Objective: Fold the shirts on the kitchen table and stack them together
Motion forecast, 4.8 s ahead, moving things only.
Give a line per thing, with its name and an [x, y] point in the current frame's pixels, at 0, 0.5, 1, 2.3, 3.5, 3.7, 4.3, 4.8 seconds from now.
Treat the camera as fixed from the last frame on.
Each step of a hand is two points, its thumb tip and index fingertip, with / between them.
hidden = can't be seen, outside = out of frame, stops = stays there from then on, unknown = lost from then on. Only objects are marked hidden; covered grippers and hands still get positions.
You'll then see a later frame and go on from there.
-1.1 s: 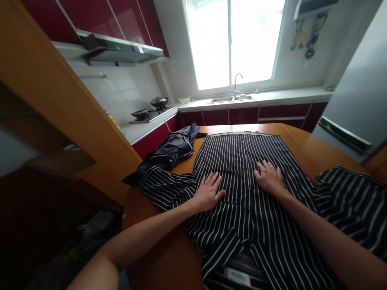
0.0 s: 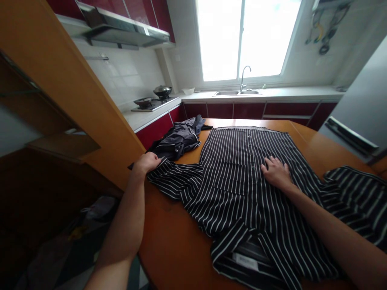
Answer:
left hand: [162, 161]/[159, 164] [230, 188]/[234, 183] [199, 177]/[200, 176] [206, 160]/[208, 160] [189, 213]/[209, 202] [197, 209]/[206, 206] [207, 158]/[202, 164] [201, 162]/[200, 162]
right hand: [263, 165]/[266, 159] [263, 165]/[265, 159] [262, 159]/[260, 156] [258, 160]/[254, 153] [253, 166]/[248, 157] [253, 166]/[247, 158] [249, 164]/[245, 155] [250, 164]/[247, 160]

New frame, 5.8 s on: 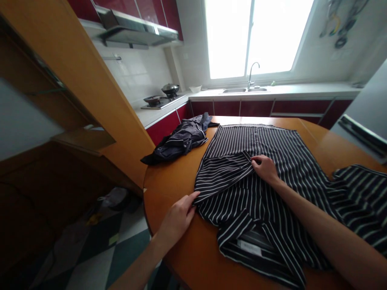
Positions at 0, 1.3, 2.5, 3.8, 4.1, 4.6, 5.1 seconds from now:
left hand: [193, 207]/[200, 195] [194, 207]/[200, 204] [213, 172]/[220, 169] [219, 159]/[220, 152] [228, 170]/[229, 160] [220, 166]/[219, 157] [221, 180]/[226, 169]
right hand: [253, 161]/[251, 160] [212, 241]/[215, 231] [225, 182]/[217, 182] [229, 183]/[228, 168] [231, 174]/[233, 163] [237, 172]/[239, 161] [237, 172]/[240, 162]

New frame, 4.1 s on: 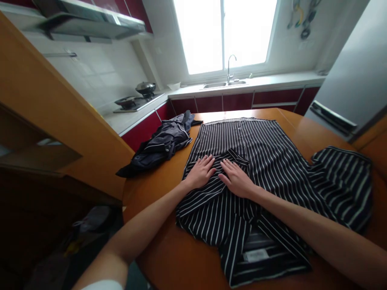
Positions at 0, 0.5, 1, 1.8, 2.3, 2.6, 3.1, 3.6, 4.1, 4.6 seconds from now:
black shirt with white stripes: [245, 176] [245, 176] [245, 176] [245, 176] [245, 176] [245, 176] [238, 165] [239, 168] stops
left hand: [216, 170]/[216, 159] [206, 167]/[205, 157] [209, 183]/[213, 169] [203, 182]/[209, 168] [222, 167]/[227, 158] [224, 169]/[227, 159] [223, 166]/[226, 158] [225, 167]/[227, 159] [225, 168]/[228, 159] [225, 160]/[226, 156]
right hand: [219, 175]/[219, 162] [225, 171]/[226, 159] [225, 171]/[226, 159] [225, 171]/[226, 159] [224, 169]/[226, 155] [244, 147]/[243, 135] [368, 160]/[362, 162] [362, 149]/[371, 141] [243, 179]/[236, 169] [291, 141]/[286, 141]

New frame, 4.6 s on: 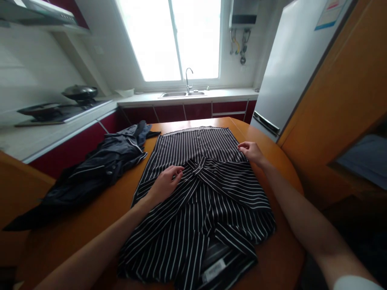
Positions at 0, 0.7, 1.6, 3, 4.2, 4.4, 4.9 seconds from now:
black shirt with white stripes: [198, 182] [205, 177] [200, 179] [200, 182] stops
left hand: [183, 174]/[185, 170] [198, 159]/[197, 155] [197, 163]/[197, 162] [200, 169]/[202, 165] [210, 179]/[214, 168] [212, 187]/[216, 174] [207, 174]/[211, 165]
right hand: [239, 148]/[236, 147] [238, 153]/[236, 154] [237, 154]/[236, 155] [239, 166]/[236, 159] [234, 165]/[232, 156] [229, 164]/[231, 156] [239, 160]/[244, 154]

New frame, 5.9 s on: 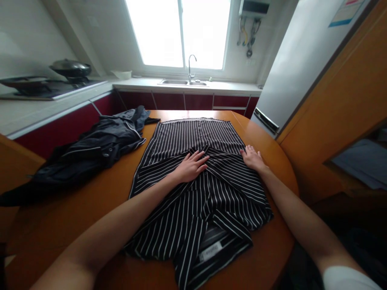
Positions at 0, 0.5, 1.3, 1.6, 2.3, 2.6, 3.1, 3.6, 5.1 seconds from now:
black shirt with white stripes: [198, 172] [198, 172] [204, 176] [204, 181] [205, 186] [205, 186] [205, 185] [202, 166] [202, 169]
right hand: [241, 149]/[245, 146] [232, 152]/[230, 144] [256, 248]/[242, 242] [259, 260]/[250, 266] [235, 265]/[222, 235] outside/[228, 247] [250, 261]/[238, 257] [228, 182]/[224, 179] [270, 215]/[267, 214]

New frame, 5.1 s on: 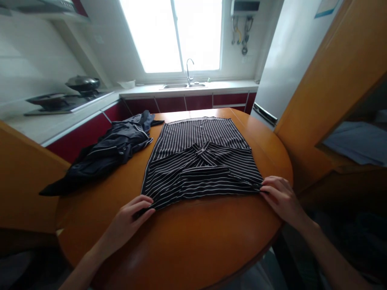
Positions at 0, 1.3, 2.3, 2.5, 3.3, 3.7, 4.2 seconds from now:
left hand: [155, 211]/[152, 212] [150, 207]/[143, 217] [139, 213]/[141, 217] [136, 220]/[140, 221] [194, 211]/[199, 185] [173, 217]/[181, 191] [144, 215]/[163, 206]
right hand: [263, 192]/[261, 192] [262, 185]/[269, 192] [271, 183]/[271, 184] [269, 188]/[273, 189] [223, 196]/[217, 175] [242, 196]/[237, 176] [269, 189]/[251, 184]

